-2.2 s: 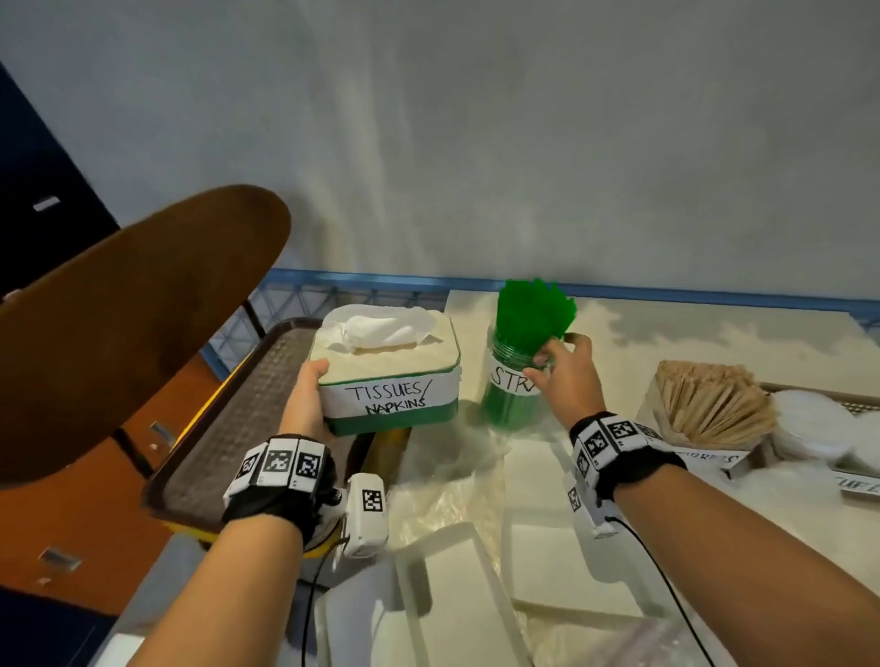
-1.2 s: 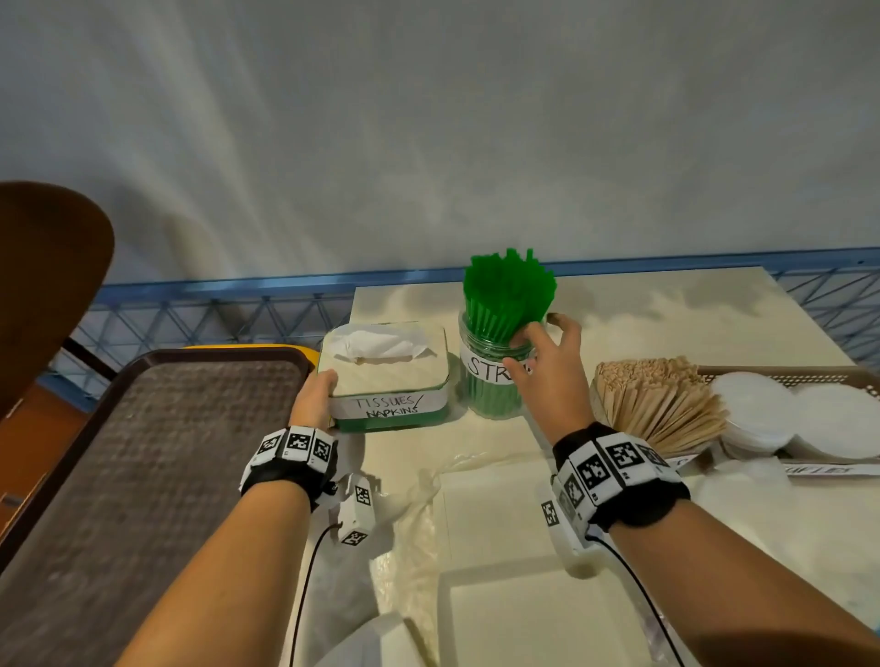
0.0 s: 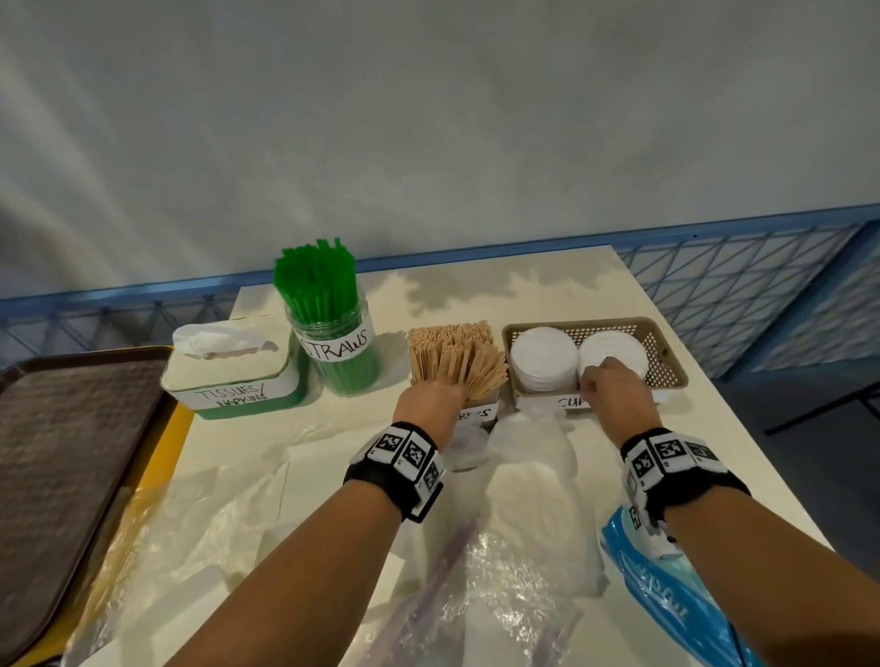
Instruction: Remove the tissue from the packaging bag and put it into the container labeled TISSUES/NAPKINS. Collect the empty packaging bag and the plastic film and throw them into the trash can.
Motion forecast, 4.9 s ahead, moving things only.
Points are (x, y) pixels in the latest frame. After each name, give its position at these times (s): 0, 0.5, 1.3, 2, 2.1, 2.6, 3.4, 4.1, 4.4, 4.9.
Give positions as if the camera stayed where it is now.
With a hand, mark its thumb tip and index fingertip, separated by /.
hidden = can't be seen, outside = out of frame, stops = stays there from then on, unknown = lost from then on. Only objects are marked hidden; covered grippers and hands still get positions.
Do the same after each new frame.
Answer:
box of wooden stirrers: (458, 366) (430, 323) (429, 312) (426, 320) stops
brown basket of cup lids: (593, 362) (554, 322) (546, 313) stops
blue tissue packaging bag: (670, 589) (670, 589) (670, 589) (670, 589) (670, 589) (696, 492) (377, 485) (305, 525) (353, 492) (340, 473)
clear zip bag with pink seal: (474, 598) (474, 598) (474, 598) (474, 598) (474, 598) (474, 598) (448, 613) (479, 579) (519, 547) (462, 450)
translucent plastic bag: (529, 488) (529, 488) (529, 488) (529, 488) (529, 488) (529, 488) (529, 488) (529, 488) (525, 466) (519, 438)
left hand: (441, 406)/(454, 397) (416, 349)/(426, 347) (414, 338)/(423, 341) (476, 377)/(471, 368) (506, 426)/(496, 408) (591, 485)/(556, 458) (348, 429)/(351, 413) (312, 437)/(314, 444) (354, 425)/(360, 415) (453, 502)/(439, 420)
right hand: (593, 391)/(589, 393) (553, 344)/(548, 345) (545, 331)/(542, 333) (577, 305)/(573, 288) (590, 379)/(585, 344) (669, 492)/(642, 453) (494, 609)/(543, 539) (550, 572)/(549, 522) (544, 514)/(554, 532) (468, 386)/(463, 388)

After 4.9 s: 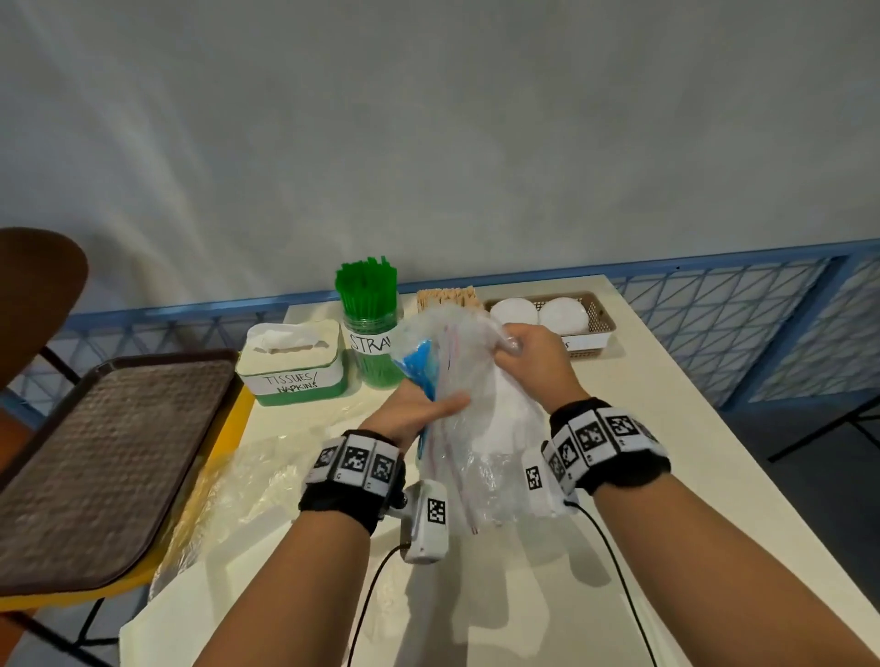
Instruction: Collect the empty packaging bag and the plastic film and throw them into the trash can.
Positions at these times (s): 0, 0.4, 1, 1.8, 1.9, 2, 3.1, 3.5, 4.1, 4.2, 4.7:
blue tissue packaging bag: (417, 364) (324, 347) (338, 348) (185, 407) (130, 418) (83, 419) (122, 419) (175, 401) (84, 410) (63, 411) outside
clear zip bag with pink seal: (481, 419) (401, 385) (406, 390) (322, 432) (278, 424) (252, 419) (276, 428) (310, 408) (267, 417) (247, 415) (167, 442)
translucent plastic bag: (520, 405) (523, 400) (508, 393) (309, 381) (258, 377) (221, 369) (234, 380) (271, 367) (197, 332) (182, 334) (54, 366)
clear plastic film: hidden hidden hidden (322, 623) (322, 623) (322, 623) (335, 486) (277, 482) (60, 431) (39, 422) (63, 408)
left hand: (484, 398)/(469, 369) (376, 354)/(335, 358) (370, 363)/(351, 363) (272, 419)/(256, 416) (212, 429)/(203, 433) (169, 435)/(164, 445) (185, 444)/(172, 436) (229, 431)/(228, 416) (239, 418)/(218, 404) (188, 421)/(177, 419) (45, 469)/(35, 474)
right hand: (489, 350)/(485, 353) (484, 441)/(481, 394) (532, 352)/(529, 363) (299, 445)/(288, 421) (321, 421)/(319, 412) (327, 466)/(329, 469) (382, 425)/(386, 430) (372, 339)/(362, 351) (183, 407)/(168, 388) (154, 419)/(140, 399) (277, 497)/(254, 466)

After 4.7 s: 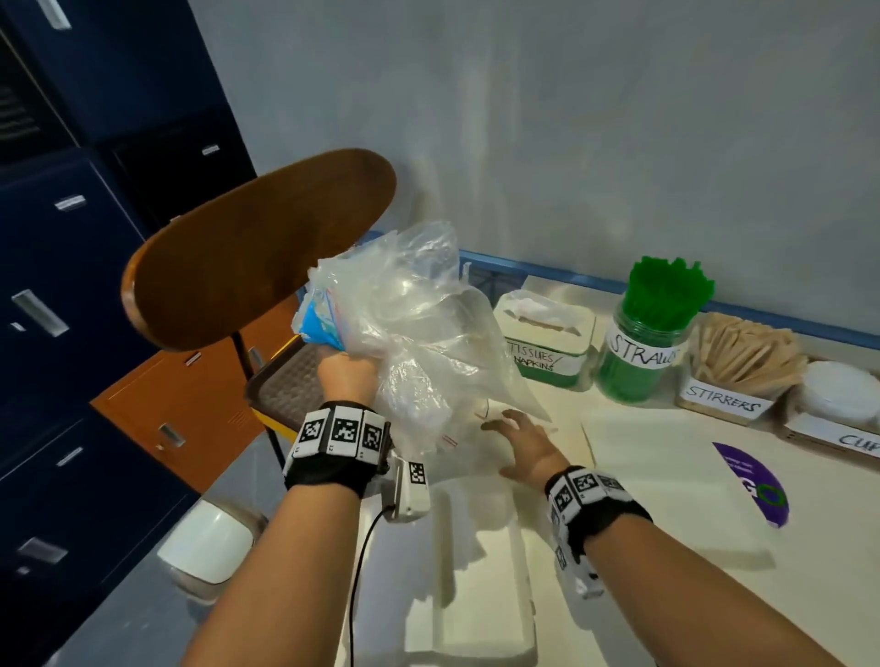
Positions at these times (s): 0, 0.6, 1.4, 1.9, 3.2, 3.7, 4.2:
blue tissue packaging bag: (320, 319) (338, 325) (472, 320) (499, 327) hidden hidden hidden
clear zip bag with pink seal: (413, 364) (427, 369) (558, 381) (568, 375) (317, 417) hidden hidden
translucent plastic bag: (406, 282) (422, 296) (564, 308) hidden hidden hidden hidden
clear plastic film: (433, 330) (439, 340) (594, 369) hidden hidden hidden hidden
thin clear plastic bag: (512, 419) (553, 430) (785, 293) (612, 352) hidden hidden hidden
left hand: (364, 360)/(352, 359) (381, 374)/(377, 375) (500, 375)/(491, 374) (583, 372)/(571, 364) (332, 432)/(339, 335) unknown
right hand: (502, 464)/(487, 424) (570, 451)/(556, 456) (777, 291)/(785, 313) (554, 407)/(552, 393) (314, 401)/(331, 392) unknown

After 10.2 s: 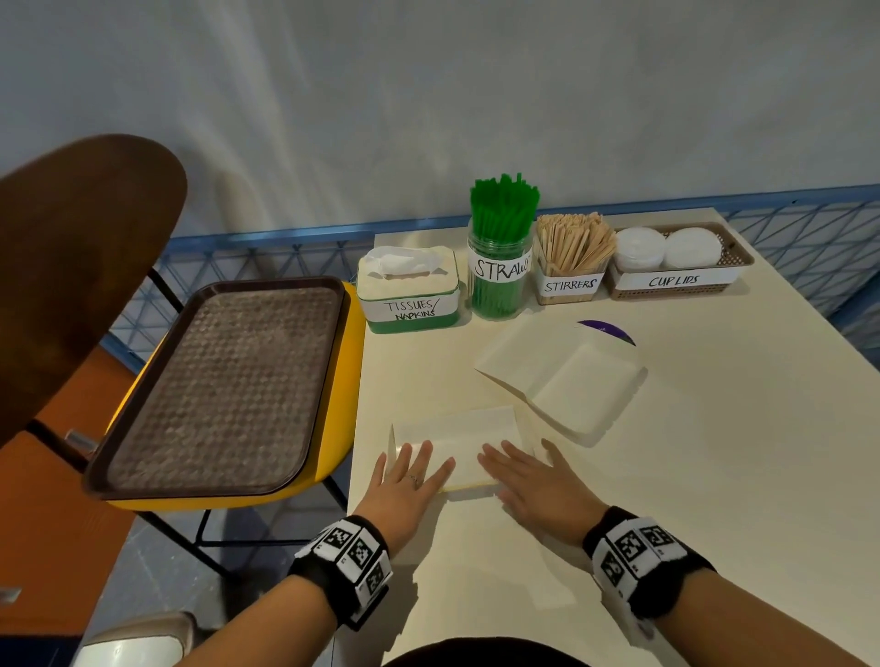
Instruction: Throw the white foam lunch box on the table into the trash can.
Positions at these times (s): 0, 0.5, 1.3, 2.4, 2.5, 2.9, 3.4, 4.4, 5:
white foam lunch box: (458, 446) (456, 424) (457, 424) (457, 424) (457, 424) (457, 424) (457, 424) (392, 404) (137, 535)
white foam lunch box: (564, 373) (590, 401) (636, 449) (621, 469) (621, 463) (617, 457) (611, 459) (474, 410) (305, 482)
left hand: (404, 490)/(448, 448) (504, 448)/(505, 435) (567, 445)/(545, 439) (560, 495)/(585, 444) (578, 504)/(587, 452) (544, 489)/(598, 465) (553, 508)/(578, 486) (370, 415)/(352, 417) (47, 590)/(52, 568)
right hand: (506, 487)/(484, 456) (571, 473)/(564, 468) (706, 443)/(697, 429) (670, 522)/(672, 493) (675, 510)/(671, 489) (677, 505)/(670, 497) (675, 495)/(677, 480) (462, 440)/(461, 371) (304, 490)/(312, 462)

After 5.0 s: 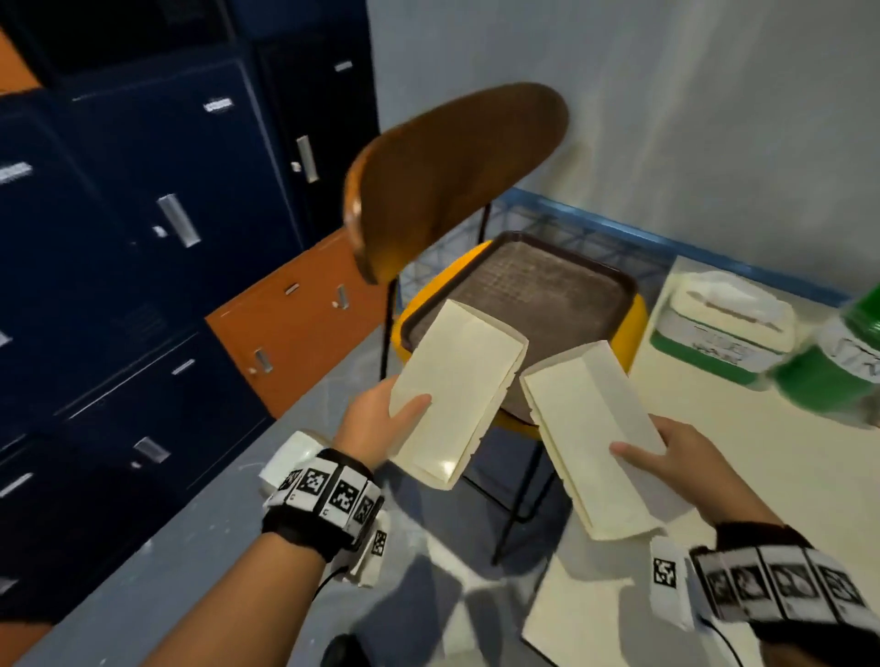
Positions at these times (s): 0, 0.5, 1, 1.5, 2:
white foam lunch box: (455, 392) (240, 437) (250, 510) (271, 531) (286, 524)
white foam lunch box: (598, 440) (342, 423) (322, 479) (323, 468) hidden
left hand: (429, 393)/(422, 380) (204, 431)/(202, 436) (226, 501)/(213, 509) (245, 514)/(235, 521) (263, 501)/(255, 510)
right hand: (612, 448)/(615, 429) (370, 439)/(366, 406) (336, 464)/(335, 449) (315, 498)/(311, 486) (311, 495)/(315, 498)

